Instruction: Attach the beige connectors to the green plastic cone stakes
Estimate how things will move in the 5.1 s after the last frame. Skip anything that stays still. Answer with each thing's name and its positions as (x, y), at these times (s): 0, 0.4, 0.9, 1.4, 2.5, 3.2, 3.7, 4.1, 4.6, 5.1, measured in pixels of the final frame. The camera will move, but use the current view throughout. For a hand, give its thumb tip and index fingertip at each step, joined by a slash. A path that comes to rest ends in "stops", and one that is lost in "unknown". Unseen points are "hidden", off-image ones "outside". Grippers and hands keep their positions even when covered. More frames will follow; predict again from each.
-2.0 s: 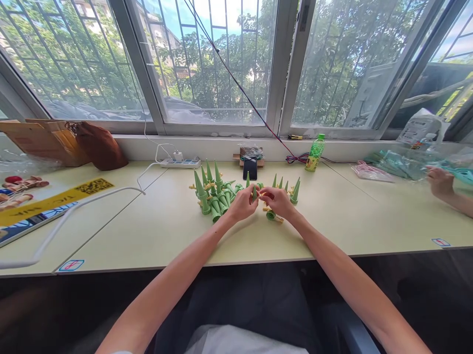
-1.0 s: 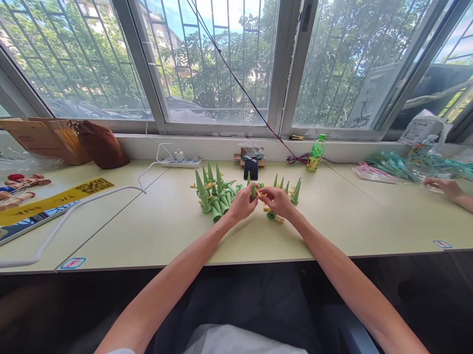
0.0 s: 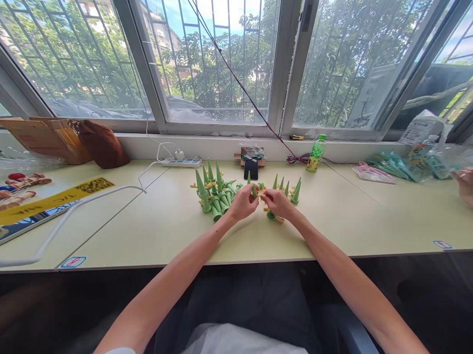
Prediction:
left hand: (257, 199)/(259, 193) (254, 191)/(258, 189) (261, 187)/(256, 191) (259, 194)/(260, 188) (266, 197)/(258, 195) (263, 192)/(254, 198) (263, 191)/(252, 200) (261, 188)/(254, 200) (261, 188)/(254, 201) (264, 193)/(258, 198)

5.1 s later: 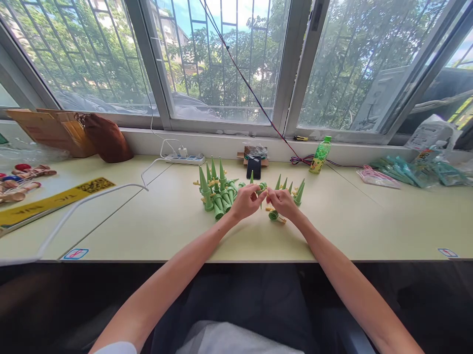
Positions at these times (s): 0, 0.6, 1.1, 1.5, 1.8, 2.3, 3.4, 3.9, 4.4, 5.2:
left hand: (267, 193)/(260, 198) (269, 200)/(261, 197) (271, 200)/(259, 199) (270, 201)/(257, 200) stops

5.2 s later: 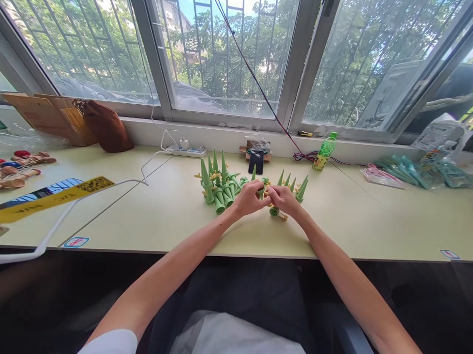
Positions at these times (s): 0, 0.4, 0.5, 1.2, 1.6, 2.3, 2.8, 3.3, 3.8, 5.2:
left hand: (268, 197)/(259, 196) (269, 197)/(259, 196) (269, 197)/(259, 196) (269, 198)/(259, 196) (269, 197)/(259, 196) (268, 197)/(259, 196) (269, 197)/(259, 196) (269, 197)/(259, 196) (269, 197)/(259, 196) (269, 187)/(263, 178)
right hand: (269, 189)/(274, 200) (269, 190)/(275, 200) (269, 190)/(275, 200) (270, 190)/(274, 201) (269, 190)/(273, 201) (269, 190)/(274, 201) (269, 190)/(273, 201) (269, 189)/(275, 201) (268, 188)/(274, 202) (272, 181)/(271, 191)

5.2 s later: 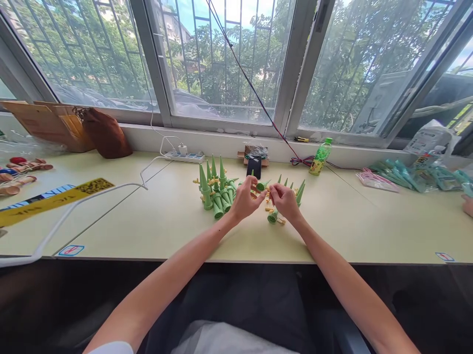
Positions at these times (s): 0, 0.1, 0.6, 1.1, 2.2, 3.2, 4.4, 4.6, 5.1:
right hand: (270, 186)/(270, 196) (269, 188)/(268, 196) (264, 192)/(262, 197) (262, 195)/(260, 199) (265, 193)/(265, 201) (261, 197)/(265, 206) stops

